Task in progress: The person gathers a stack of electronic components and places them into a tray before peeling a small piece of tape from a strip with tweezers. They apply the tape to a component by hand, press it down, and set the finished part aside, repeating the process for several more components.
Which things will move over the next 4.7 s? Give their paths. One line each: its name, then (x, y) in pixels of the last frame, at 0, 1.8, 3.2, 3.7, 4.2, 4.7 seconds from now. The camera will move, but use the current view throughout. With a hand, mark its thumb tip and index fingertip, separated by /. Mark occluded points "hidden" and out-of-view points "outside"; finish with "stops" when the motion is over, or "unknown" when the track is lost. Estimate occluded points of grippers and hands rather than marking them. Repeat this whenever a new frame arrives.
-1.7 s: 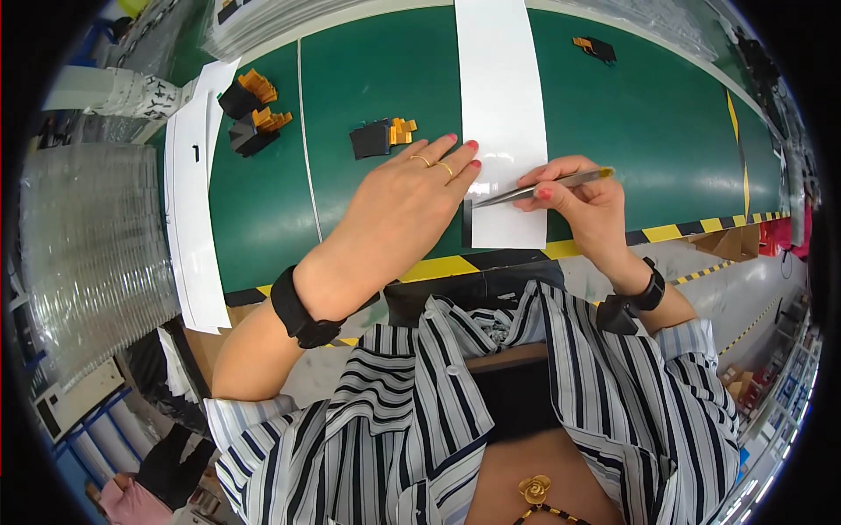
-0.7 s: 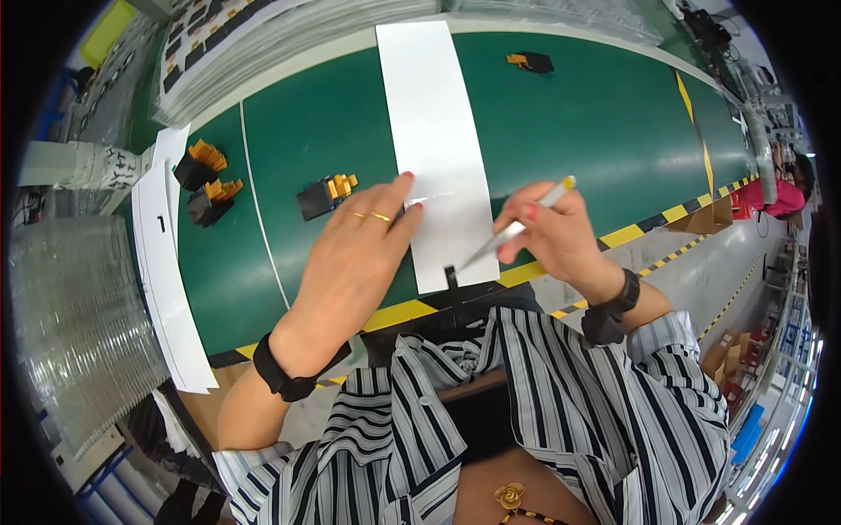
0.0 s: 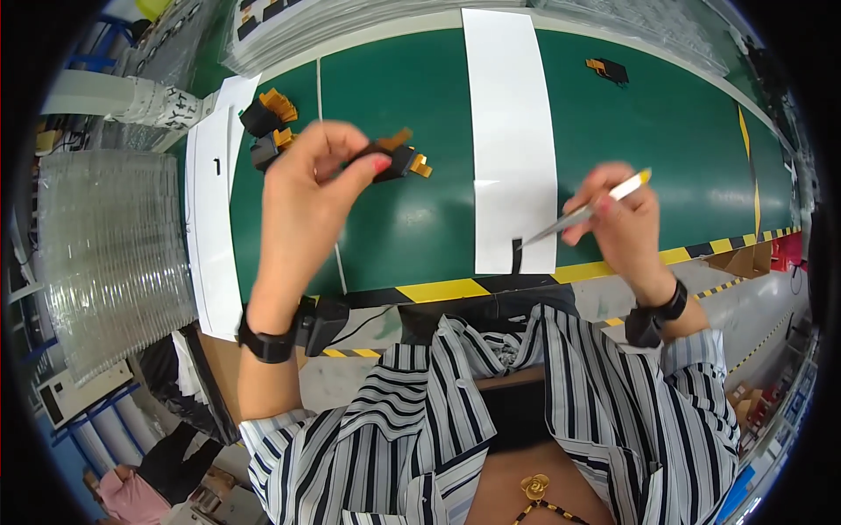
metal tweezers: (587, 210) (588, 112) (578, 104) (575, 152) (574, 145) (565, 148)
small black tape strip: (516, 256) (507, 136) (489, 122) (510, 139) (521, 140) hidden
black component with orange flex cable: (371, 154) (485, 135) (481, 141) (505, 145) (515, 146) (516, 155)
left hand: (381, 153)/(373, 136) (483, 132)/(485, 112) (481, 123)/(490, 117) (508, 141)/(499, 125) (507, 147)/(501, 134) (508, 151)/(511, 142)
right hand: (603, 186)/(592, 174) (615, 99)/(608, 97) (538, 127)/(539, 125) (538, 147)/(542, 141) (541, 150)/(544, 147) (539, 144)/(535, 136)

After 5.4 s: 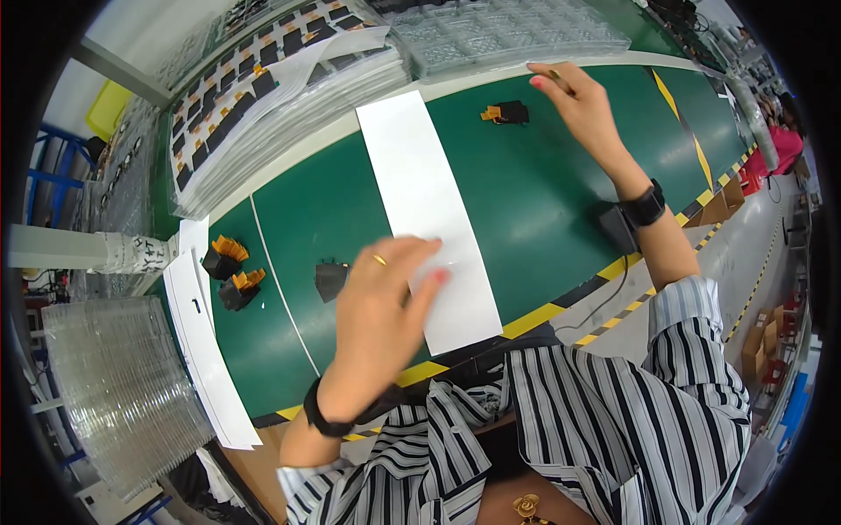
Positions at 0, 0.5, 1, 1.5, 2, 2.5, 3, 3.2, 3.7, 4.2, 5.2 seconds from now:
metal tweezers: (559, 80) hidden hidden hidden hidden hidden hidden hidden hidden (601, 253) (607, 110)
white backing sheet: (431, 217) (391, 294) (150, 345) hidden hidden hidden hidden hidden hidden (211, 320) (211, 320)
long black tape sheet: hidden hidden hidden hidden (708, 75) (708, 75) (708, 75) (703, 75) (698, 75) (587, 158) (569, 122)
left hand: (434, 269)/(423, 234) (332, 387)/(324, 361) (194, 428)/(174, 405) (269, 397)/(246, 378) (463, 371)/(465, 311) (389, 307)/(412, 281) (446, 277)/(450, 245) (458, 278)/(452, 247) (455, 372)/(426, 340) (465, 326)/(469, 273) (531, 212)/(527, 166)
right hand: (544, 86)/(539, 77) (499, 208)/(488, 197) (507, 202)/(494, 198) (587, 216)/(586, 210) (601, 193)/(602, 186) (702, 89)/(710, 100) (700, 83)/(705, 87) (698, 87)/(702, 88) (701, 92)/(705, 92) (611, 247)/(617, 227) (589, 120)/(595, 121)

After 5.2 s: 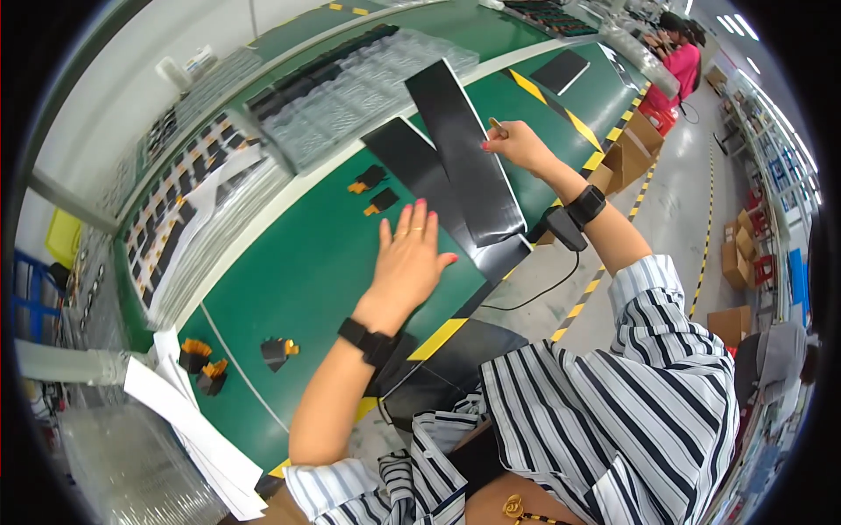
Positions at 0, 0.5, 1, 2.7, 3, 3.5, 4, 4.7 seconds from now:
metal tweezers: (498, 129) (501, 112) (382, 169) (394, 197) (418, 178) hidden hidden hidden
stack of black components: (369, 179) (369, 179) (371, 181) (383, 206) stops
long black tape sheet: (467, 155) (458, 177) (339, 316) (355, 293) (355, 293) (355, 293) (355, 293) (346, 293)
long black tape sheet: (423, 184) (423, 184) (423, 184) (423, 184) (423, 184) (528, 175) (533, 169) (479, 144)
left hand: (451, 256)/(433, 214) (422, 310)/(413, 276) (406, 351)/(388, 325) unknown
right hand: (484, 146)/(490, 144) (472, 122)/(464, 128) (386, 188)/(374, 166) (397, 214)/(390, 191) (415, 199)/(409, 171) (536, 191)/(543, 161) (577, 224)/(553, 208) (514, 180)/(492, 156)

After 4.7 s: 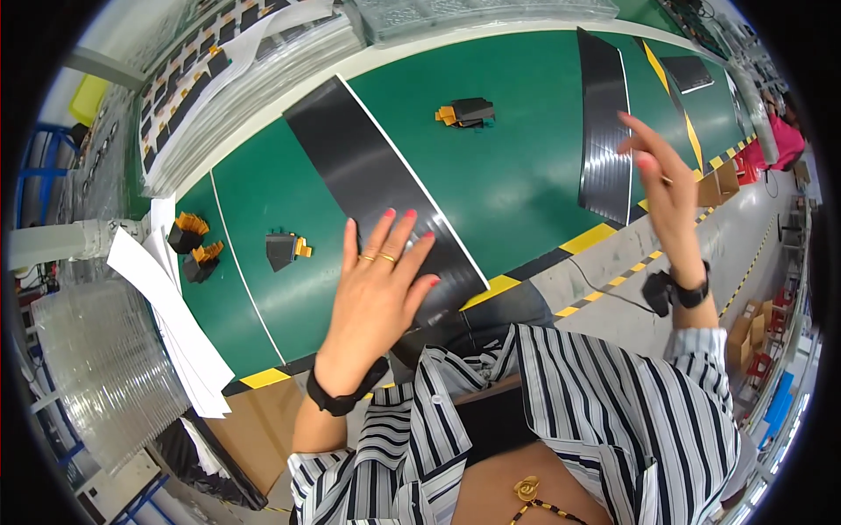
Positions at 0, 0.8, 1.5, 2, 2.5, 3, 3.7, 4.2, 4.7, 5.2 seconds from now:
metal tweezers: hidden hidden (402, 146) (436, 38) (432, 67) (430, 70) (454, 30) (437, 111) (436, 122) (454, 137)
stack of black components: (468, 113) (475, 123) (469, 106) (464, 92) stops
long black tape sheet: (388, 197) (392, 201) (395, 195) (421, 201) (415, 233) (400, 232) stops
small black tape strip: hidden hidden hidden hidden hidden hidden (388, 70) (387, 170) (377, 190) (384, 202)
black component with orange flex cable: (282, 249) (282, 249) (282, 249) (282, 249) (282, 249) (282, 249) (282, 249) (287, 251) (302, 162) (335, 155)
left hand: (429, 280)/(429, 239) (449, 141)/(461, 82) (434, 289)/(442, 246) (408, 193)/(399, 143) (417, 190)/(389, 132) unknown
right hand: (629, 158)/(620, 120) (493, 132)/(494, 103) (455, 87)/(421, 128) (437, 21)/(422, 32) (425, 54)/(418, 66) (421, 55)/(416, 64) (478, 9)/(450, 14) (450, 78)/(423, 87) (455, 93)/(437, 99) (471, 118)/(476, 103)

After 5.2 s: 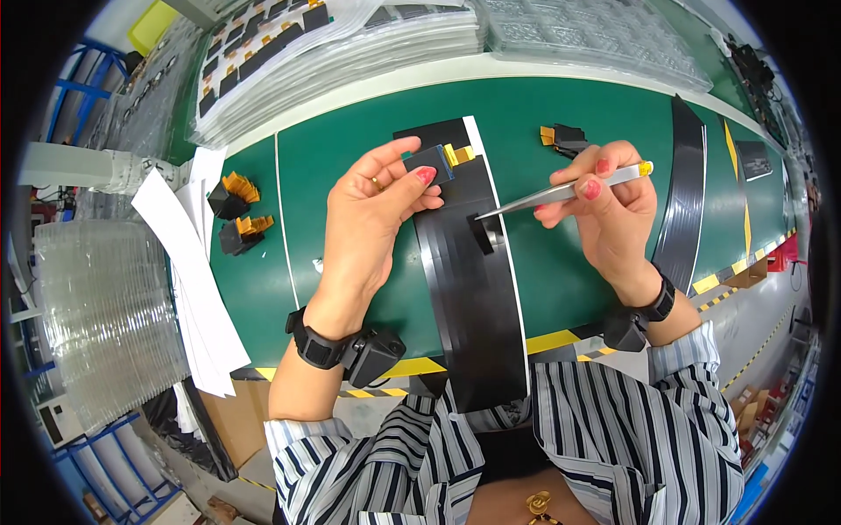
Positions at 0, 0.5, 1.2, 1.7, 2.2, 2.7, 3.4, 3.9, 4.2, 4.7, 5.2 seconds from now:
metal tweezers: (565, 192) (557, 170) (559, 157) (582, 150) (605, 144) (572, 216) (574, 215) (551, 232) (563, 200) (575, 161) (542, 113)
small black tape strip: (480, 234) (467, 181) (480, 191) (482, 192) (495, 195) (487, 188) (502, 199) (495, 210) hidden hidden hidden
black component with orange flex cable: (431, 165) (448, 180) (459, 187) (460, 190) (476, 202) (491, 197) (503, 206) (496, 214) (538, 179) (560, 147) hidden
left hand: (421, 168)/(420, 147) (447, 185)/(444, 164) (453, 191)/(453, 171) (455, 194)/(455, 174) (467, 206)/(465, 188) (483, 208)/(468, 204) (481, 206)/(467, 201) (488, 222)/(485, 209) (499, 217)/(501, 190) (480, 218)/(484, 185) (468, 230)/(463, 171)
right hand: (588, 180)/(594, 165) (580, 159)/(582, 151) (579, 147)/(579, 141) unknown

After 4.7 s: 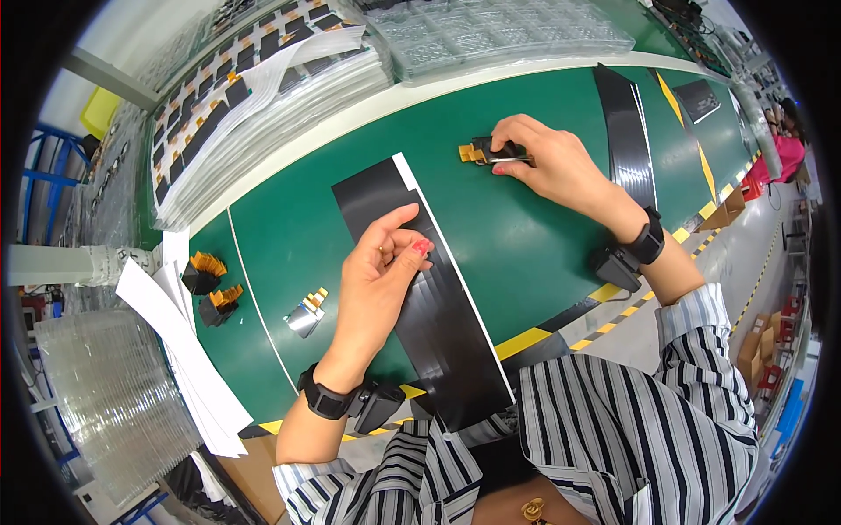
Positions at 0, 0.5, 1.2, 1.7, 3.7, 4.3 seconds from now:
metal tweezers: (510, 159) (458, 124) (482, 128) (472, 171) (473, 160) (569, 139)
small black tape strip: hidden hidden (416, 177) (414, 237) (415, 218) (425, 221)
black component with orange flex cable: (305, 316) hidden hidden (291, 334) (398, 222) (417, 231)
left hand: (422, 241)/(420, 208) (417, 255)/(399, 200) (357, 251)/(334, 198) (305, 317)/(291, 308) (390, 226)/(392, 207) (404, 235)/(400, 224)
right hand: (507, 165)/(497, 142) (446, 109)/(438, 121) (501, 103)/(472, 106) (491, 137)/(466, 140) (492, 138)/(483, 135) (571, 124)/(556, 104)

